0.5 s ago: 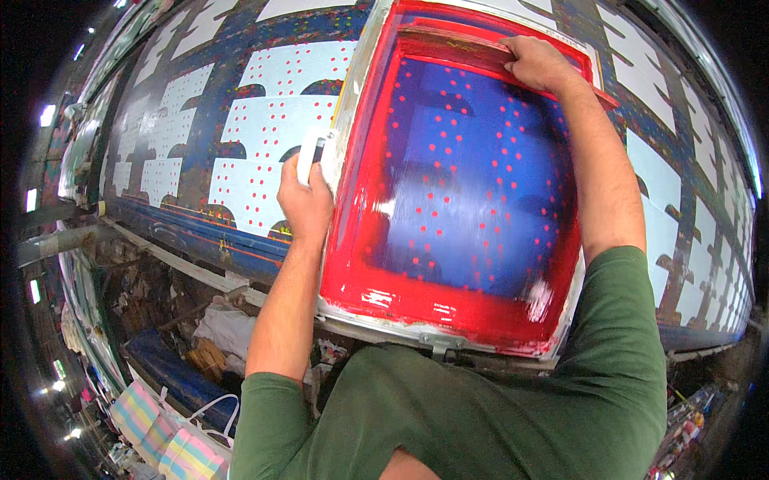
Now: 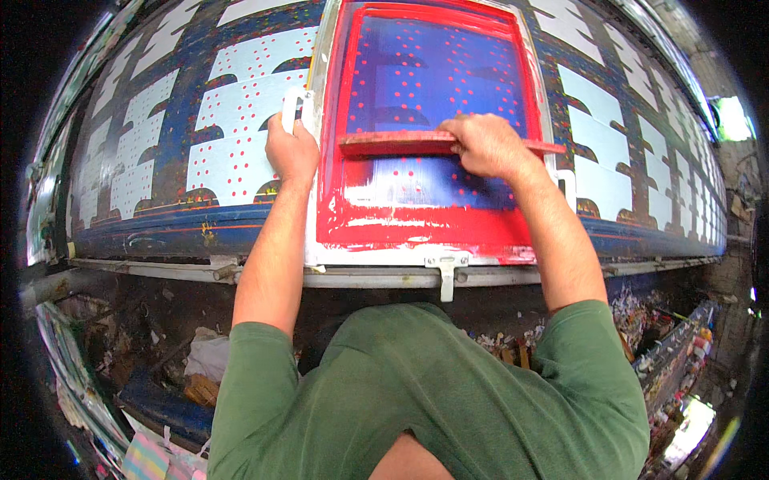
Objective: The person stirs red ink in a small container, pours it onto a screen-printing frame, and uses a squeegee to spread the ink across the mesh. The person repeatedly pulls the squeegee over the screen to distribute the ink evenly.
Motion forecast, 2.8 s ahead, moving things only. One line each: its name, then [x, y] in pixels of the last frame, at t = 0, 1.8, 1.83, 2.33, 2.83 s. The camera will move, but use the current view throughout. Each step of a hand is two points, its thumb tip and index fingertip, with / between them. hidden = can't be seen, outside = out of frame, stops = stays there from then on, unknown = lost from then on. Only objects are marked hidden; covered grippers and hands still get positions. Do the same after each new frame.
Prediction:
screen-printing frame with blue mesh: [433, 120] [425, 125] [448, 128] [463, 118] [554, 134]
red ink-covered squeegee: [447, 144] [438, 253] [438, 253] [449, 248] [547, 244]
left hand: [296, 121]/[285, 112] [277, 126]/[267, 120] [278, 126]/[267, 120] [276, 119]/[268, 115] [378, 93]/[366, 86]
right hand: [459, 146]/[448, 133] [559, 218]/[570, 197] [558, 218]/[567, 197] [575, 213]/[579, 193] [621, 208]/[622, 195]

